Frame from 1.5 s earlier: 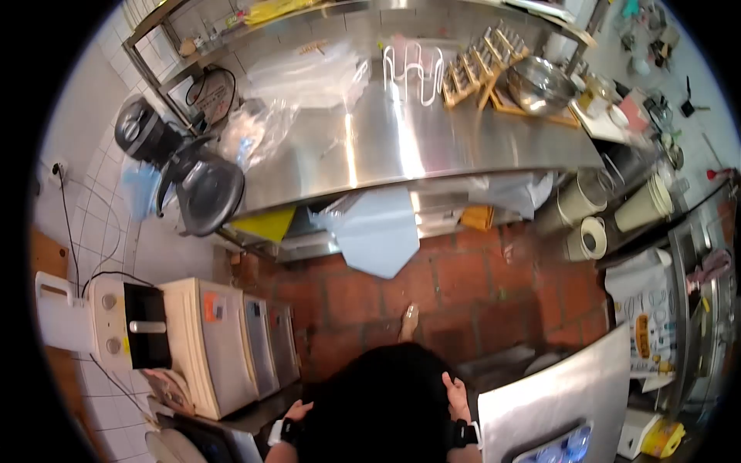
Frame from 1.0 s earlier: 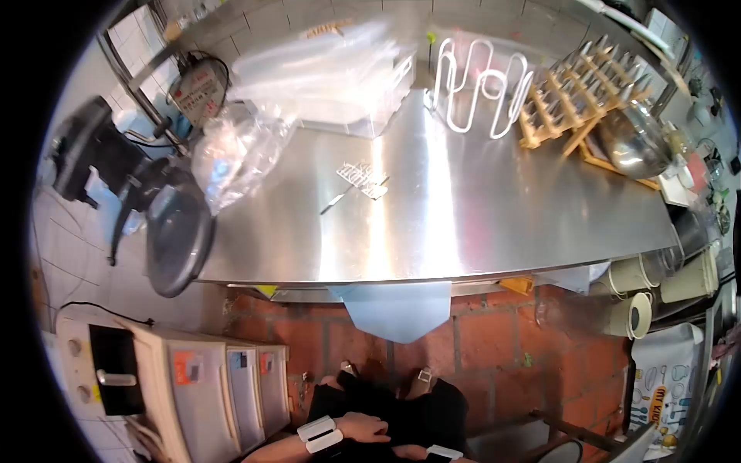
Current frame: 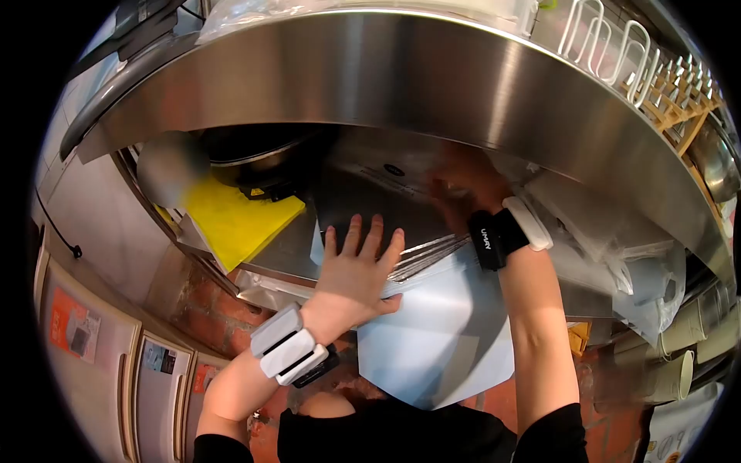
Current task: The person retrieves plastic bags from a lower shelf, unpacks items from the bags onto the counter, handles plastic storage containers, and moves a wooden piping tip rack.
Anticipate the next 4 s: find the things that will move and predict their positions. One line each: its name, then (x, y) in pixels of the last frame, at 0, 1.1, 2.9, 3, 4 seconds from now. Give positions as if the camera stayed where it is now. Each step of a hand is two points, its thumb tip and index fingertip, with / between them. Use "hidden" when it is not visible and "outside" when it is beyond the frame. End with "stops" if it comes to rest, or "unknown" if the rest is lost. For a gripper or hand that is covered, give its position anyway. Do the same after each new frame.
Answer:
large clear plastic bags: (411, 174) (404, 342) (363, 363) (335, 370) (302, 401)
left hand: (391, 294)/(399, 232) (354, 384)/(367, 368) (291, 395)/(314, 381) (281, 391)/(305, 380) (246, 399)/(250, 389)
right hand: (452, 167)/(446, 140) (466, 362)/(473, 346) (320, 444)/(307, 404) (333, 433)/(326, 395) (422, 418)/(425, 406)

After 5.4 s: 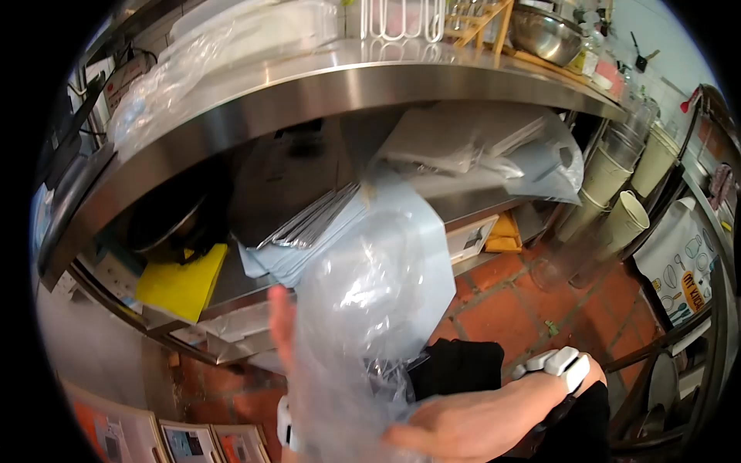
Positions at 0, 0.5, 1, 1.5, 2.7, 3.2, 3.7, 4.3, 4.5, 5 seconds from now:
large clear plastic bags: (353, 330) (454, 321) (357, 389) (320, 364) hidden hidden hidden hidden hidden hidden
light blue tote bag: (417, 255) (417, 255) (417, 255) (417, 255) (417, 255) (384, 284) (361, 283) (356, 179) (340, 201) hidden
stack of silver and blue bags: (295, 203) (295, 203) (295, 203) (295, 203) (295, 203) (293, 200) (272, 152) (300, 178) (297, 185) (296, 211)
right hand: outside/(410, 451) (484, 274)/(464, 270) (400, 374)/(389, 371) (348, 365)/(354, 365) (386, 182)/(393, 189) (431, 242)/(429, 235) (429, 228)/(421, 206) (354, 199)/(354, 198) (349, 175)/(350, 175) (439, 138)/(453, 142)

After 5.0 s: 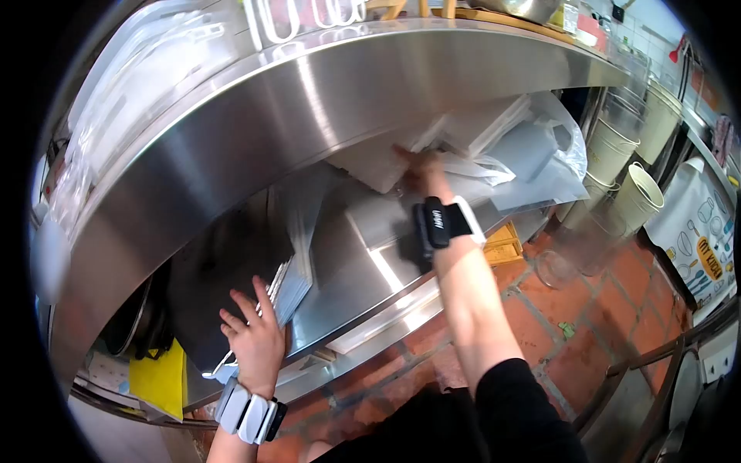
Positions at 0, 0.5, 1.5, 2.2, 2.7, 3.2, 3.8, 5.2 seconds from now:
pack of translucent white bags: (388, 156) (435, 152) (522, 150) hidden hidden hidden hidden hidden
silver birthday cake topper: (137, 133) (137, 133) (137, 133) (137, 133) (137, 133) (137, 133) (137, 133) (155, 108)
left hand: (272, 325)/(253, 280) (273, 329)/(252, 282) (274, 329)/(253, 282) (276, 315)/(256, 286) (264, 320)/(248, 288) (308, 320)/(295, 298) unknown
right hand: (396, 148)/(417, 148) (487, 113)/(506, 115) (566, 131)/(558, 129) (483, 126)/(492, 114) (462, 143)/(474, 121) (393, 186)/(397, 153) unknown

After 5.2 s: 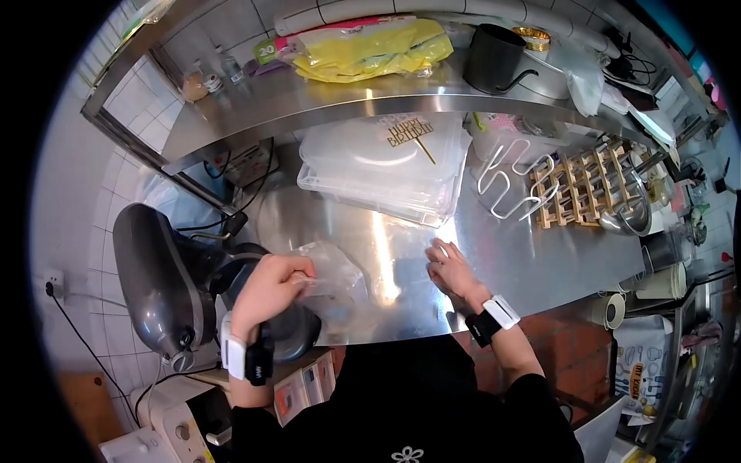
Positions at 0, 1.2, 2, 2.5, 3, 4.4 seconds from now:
clear bag of cake decorations: (328, 284) (339, 295) (357, 299) (352, 297) (341, 309) (344, 321)
silver birthday cake topper: (445, 257) (464, 333) (333, 302) (317, 302) (311, 312) hidden
gold birthday cake topper: (409, 131) (409, 131) (409, 131) (377, 152) (348, 159) (361, 330)
left hand: (300, 282)/(303, 286) (286, 324)/(283, 300) (298, 326)/(296, 321) (283, 325)/(280, 318) (278, 338)/(276, 330) (327, 351)/(321, 333)
right hand: (437, 274)/(434, 270) (474, 331)/(469, 319) (382, 175)/(399, 147) (384, 184)/(388, 161) (353, 177)/(340, 148) (312, 323)/(315, 305)

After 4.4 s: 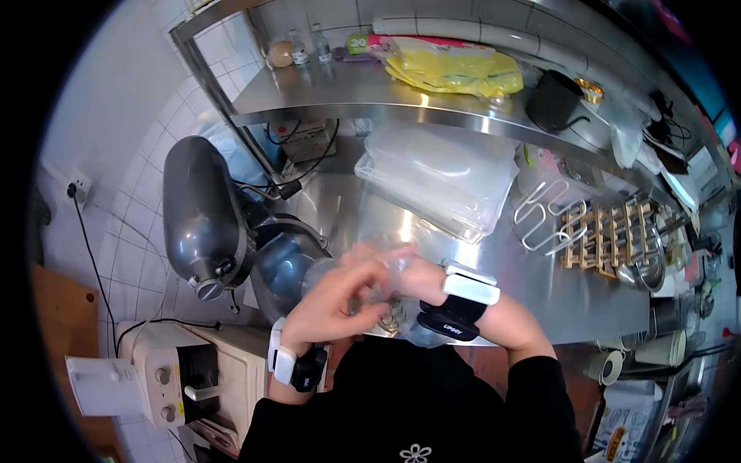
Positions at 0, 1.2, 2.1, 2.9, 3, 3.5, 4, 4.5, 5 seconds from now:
clear bag of cake decorations: (376, 301) (421, 289) (451, 310) (453, 303) (459, 289) (446, 278) (436, 333) (421, 320) (440, 288)
silver birthday cake topper: hidden (425, 283) (433, 313) hidden hidden hidden hidden hidden hidden
left hand: (375, 308)/(376, 289) (359, 259)/(353, 244) (417, 301)/(419, 296) (428, 283)/(438, 267) (402, 258)/(405, 245) (436, 259)/(435, 259) (423, 317)/(418, 315) (408, 302)/(417, 301) (426, 252)/(430, 253)
right hand: (352, 291)/(357, 276) (506, 288)/(510, 298) (526, 287)/(525, 299) (514, 294)/(516, 296) (538, 286)/(539, 288) (440, 323)/(436, 317) (422, 304)/(413, 287) (439, 311)/(426, 312) (454, 310)/(449, 277)

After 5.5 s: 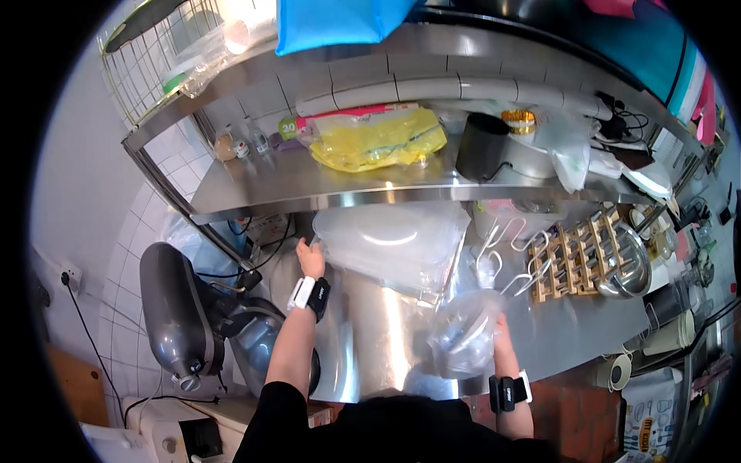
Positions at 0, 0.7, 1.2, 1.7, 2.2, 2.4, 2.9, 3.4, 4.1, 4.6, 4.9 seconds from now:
clear bag of cake decorations: (465, 332) (482, 344) (478, 341) (520, 378) (573, 434) (575, 427) (537, 408) (499, 373) (571, 389) (479, 261) (496, 268)
frosted plastic lid: (391, 240) (396, 267) (392, 272) (381, 307) (477, 398) (511, 388) (502, 357) stops
clear lid with white handle: (389, 251) (397, 280) (392, 291) (392, 291) (392, 291) (392, 291) (392, 291) (396, 289) (391, 397) (387, 383) (387, 383)
clear plastic storage container: (388, 264) (398, 292) stops
left hand: (317, 243)/(310, 237) (320, 319)/(318, 313) (322, 301)/(311, 288) (297, 350)/(298, 327) (399, 418)/(397, 407) (456, 409)/(457, 409) (440, 378)/(448, 371) (327, 318)/(320, 315) (319, 391)/(320, 388) (307, 355)/(314, 346) (355, 306)/(345, 304)
right hand: (479, 314)/(475, 307) (495, 321)/(485, 313) (497, 316)/(488, 296) (529, 340)/(522, 318) (587, 388)/(569, 359) (589, 398)/(579, 380) (558, 400)/(551, 388) (517, 341)/(501, 325) (598, 338)/(581, 326) (520, 251)/(511, 242) (515, 267)/(509, 257)

